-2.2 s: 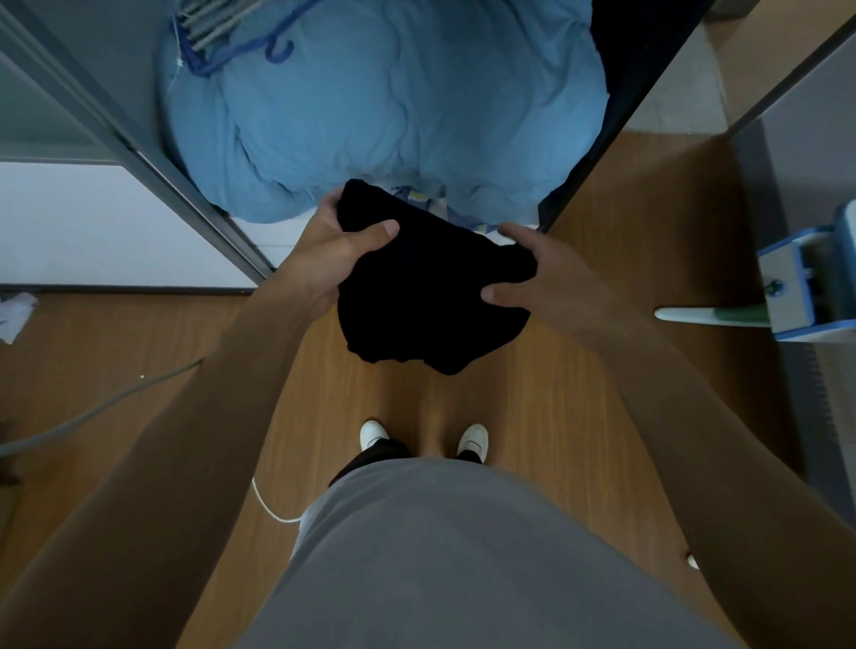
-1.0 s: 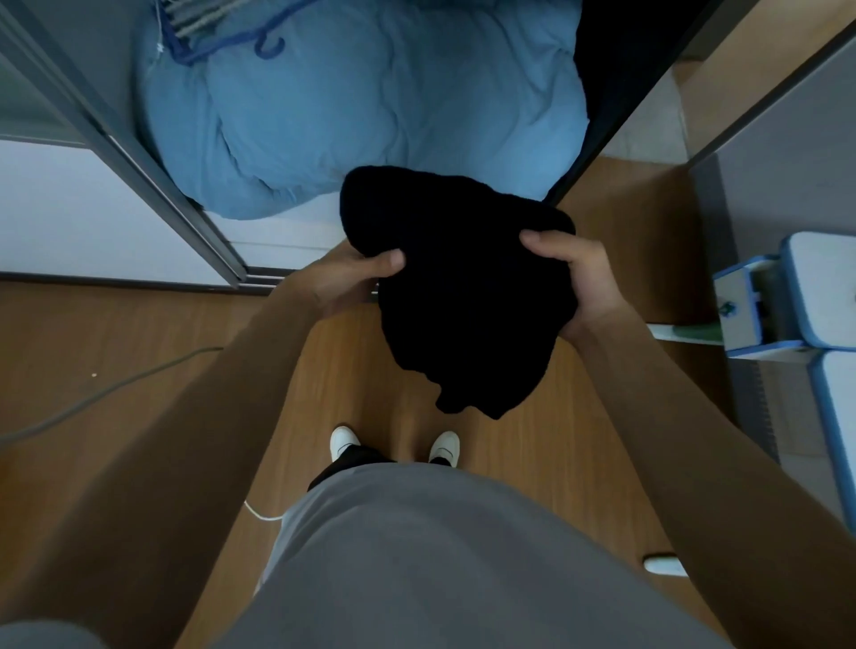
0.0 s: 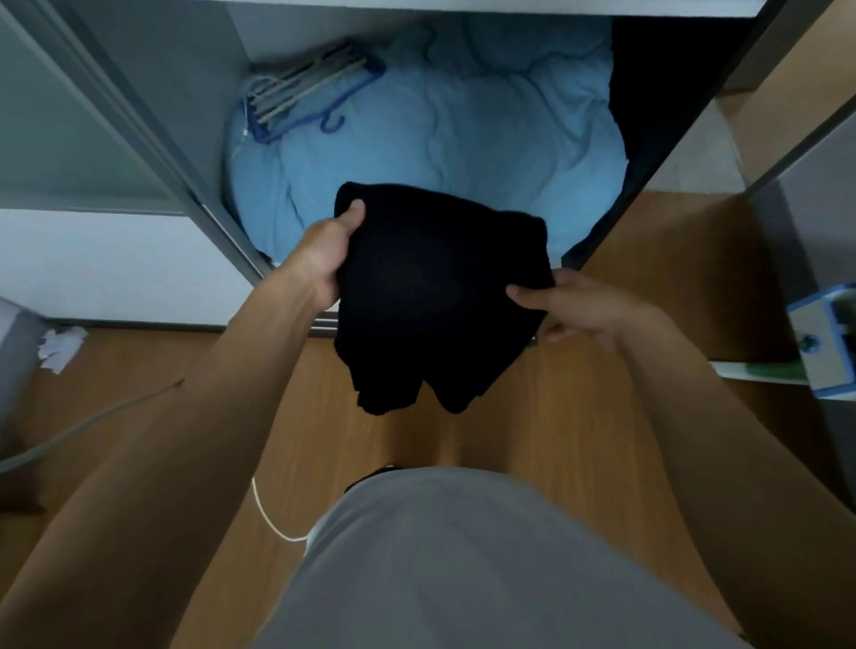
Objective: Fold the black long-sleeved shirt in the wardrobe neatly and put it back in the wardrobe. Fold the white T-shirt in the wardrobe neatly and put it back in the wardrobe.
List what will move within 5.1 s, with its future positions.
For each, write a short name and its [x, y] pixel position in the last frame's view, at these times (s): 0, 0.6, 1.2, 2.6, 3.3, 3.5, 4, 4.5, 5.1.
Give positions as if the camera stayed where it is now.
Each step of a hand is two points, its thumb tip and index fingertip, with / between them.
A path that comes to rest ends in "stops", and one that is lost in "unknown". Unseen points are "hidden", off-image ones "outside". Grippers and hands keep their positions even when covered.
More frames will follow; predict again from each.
black long-sleeved shirt: [439, 288] [397, 266] [396, 219] outside outside outside outside outside outside
white T-shirt: hidden outside outside outside outside outside outside outside [576, 13]
left hand: [367, 201]/[387, 223] [308, 231]/[351, 247] [324, 254]/[341, 235] outside outside outside outside outside outside
right hand: [499, 290]/[500, 290] [462, 231]/[443, 227] [457, 176]/[439, 173] outside outside outside outside outside outside

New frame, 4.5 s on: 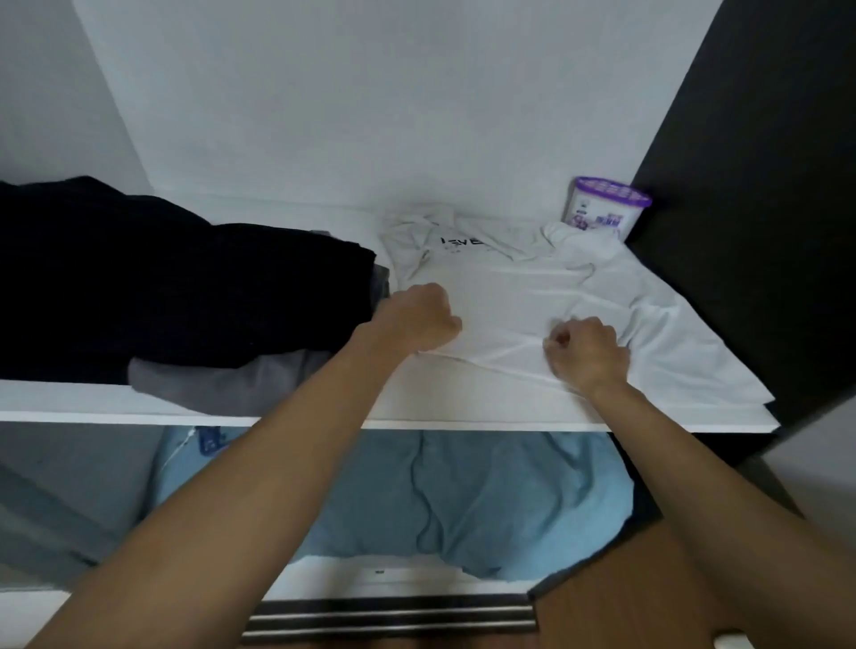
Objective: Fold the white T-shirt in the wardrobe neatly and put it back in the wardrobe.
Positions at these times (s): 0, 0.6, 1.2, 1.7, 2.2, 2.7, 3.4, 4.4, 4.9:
white T-shirt: [562, 301] [561, 356] [471, 455] outside outside outside outside outside outside
left hand: [451, 322]/[442, 331] [566, 359]/[556, 375] [495, 601]/[515, 570] outside outside outside outside outside outside
right hand: [547, 341]/[553, 346] [566, 403]/[572, 423] [506, 627]/[504, 618] outside outside outside outside outside outside

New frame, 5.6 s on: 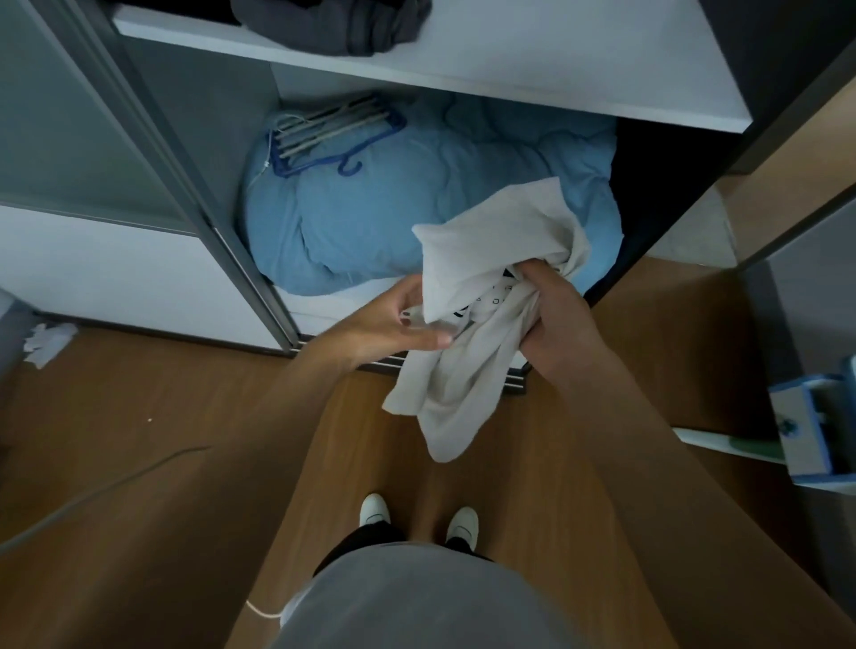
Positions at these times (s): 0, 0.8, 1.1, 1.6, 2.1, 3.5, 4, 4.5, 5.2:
white T-shirt: [481, 301] [451, 338] [441, 327] [452, 340] [462, 356] [477, 368] [484, 381] [482, 370] [457, 385]
left hand: [457, 336]/[447, 282] [501, 244]/[505, 261] [480, 271]/[459, 270] [397, 268]/[397, 288] [366, 284]/[384, 279] [476, 305]/[460, 327] [510, 331]/[513, 332] [486, 313]/[501, 322] [475, 336]/[478, 325]
right hand: [506, 260]/[499, 255] [467, 292]/[487, 226] [483, 269]/[502, 294] [516, 300]/[510, 308] [548, 299]/[540, 320] [521, 334]/[515, 349] [509, 319]/[496, 331] [521, 325]/[513, 315] [492, 331]/[502, 346]

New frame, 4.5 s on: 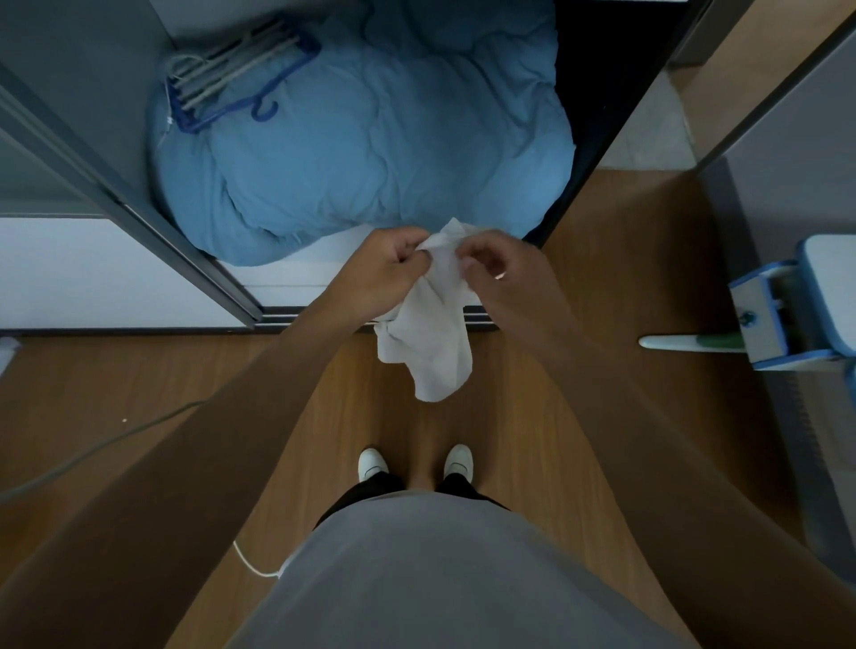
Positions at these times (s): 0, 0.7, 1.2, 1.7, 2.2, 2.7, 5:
white T-shirt: [431, 314] [406, 336] [425, 337] [417, 342] [385, 327] [393, 326] [447, 353]
left hand: [426, 253]/[443, 260] [417, 280]/[417, 267] [397, 296]/[402, 292] [370, 299]/[371, 308] [356, 276]/[361, 281] [328, 308]/[331, 314] [397, 309]/[425, 304]
right hand: [464, 260]/[455, 250] [434, 272]/[448, 285] [429, 276]/[447, 283] [446, 300]/[420, 289] [445, 306]/[471, 305] [442, 273]/[454, 268] [418, 298]/[411, 287]

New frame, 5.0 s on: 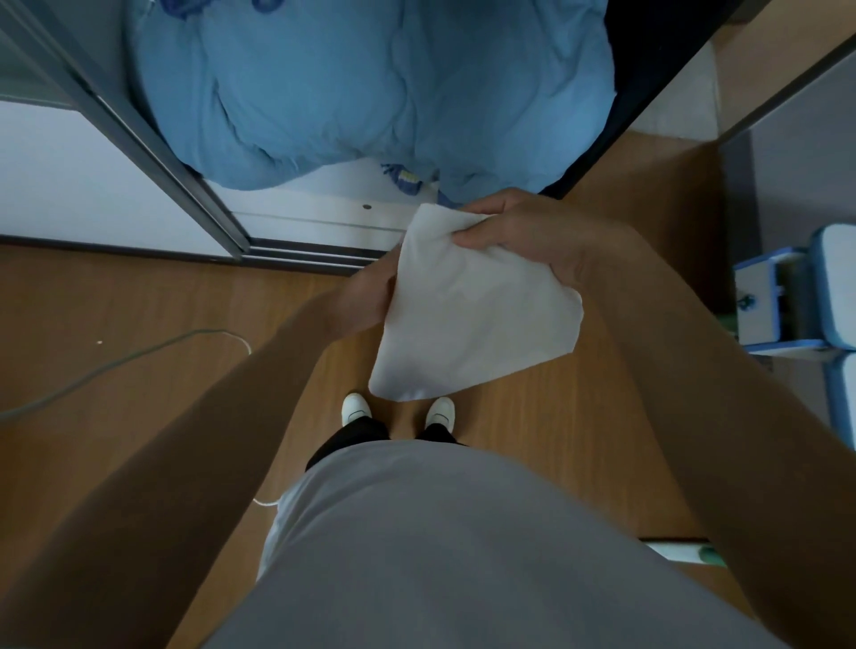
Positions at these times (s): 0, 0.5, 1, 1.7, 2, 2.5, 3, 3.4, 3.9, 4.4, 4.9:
white T-shirt: [468, 305] [464, 274] [444, 287] [432, 308] [429, 287] [418, 303] [447, 298] [424, 286] [456, 288] [442, 301] [381, 299]
left hand: [418, 252]/[448, 250] [434, 258]/[440, 256] [415, 229]/[425, 245] [414, 244]/[419, 255] [415, 221]/[408, 233] [400, 235]/[413, 239] [407, 293]/[416, 224] [376, 225]/[384, 235] [409, 210]/[412, 224] [397, 247]/[403, 249] [323, 269]/[338, 256]
right hand: [446, 241]/[440, 228] [532, 143]/[485, 172] [494, 239]/[490, 250] [483, 248]/[475, 251] [478, 264]/[478, 252] [444, 316]/[448, 280] [457, 269]/[488, 289] [478, 306]/[491, 283] [526, 202]/[499, 215] [494, 234]/[486, 232] [449, 278]/[445, 280]

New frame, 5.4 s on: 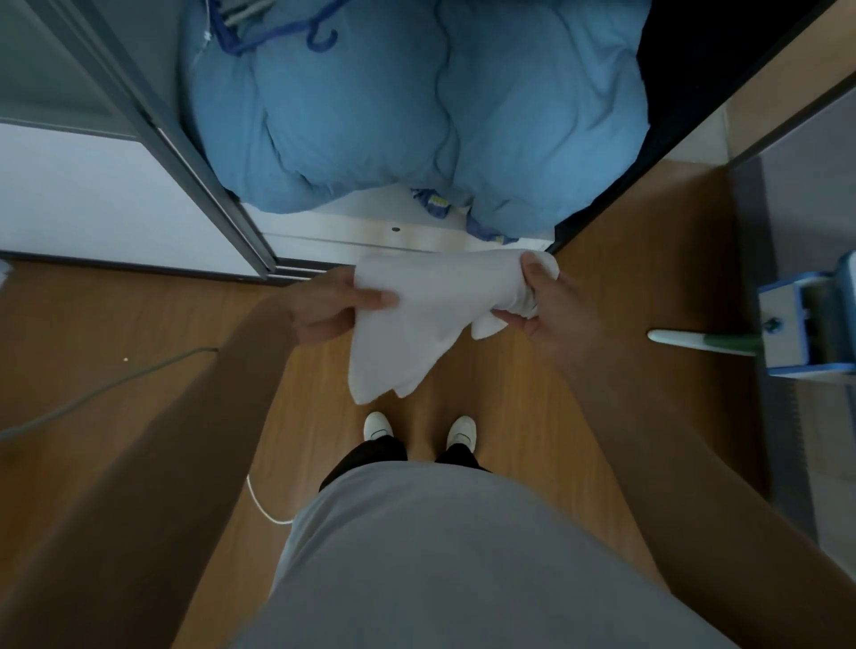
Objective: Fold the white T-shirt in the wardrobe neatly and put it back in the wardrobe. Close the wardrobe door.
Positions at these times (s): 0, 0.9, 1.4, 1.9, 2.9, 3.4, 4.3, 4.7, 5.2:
white T-shirt: [435, 301] [476, 50] outside outside outside outside outside outside outside
left hand: [398, 301]/[411, 287] outside/[362, 2] outside outside outside outside outside outside outside
right hand: [519, 257]/[515, 264] outside/[595, 6] outside outside outside outside outside outside outside

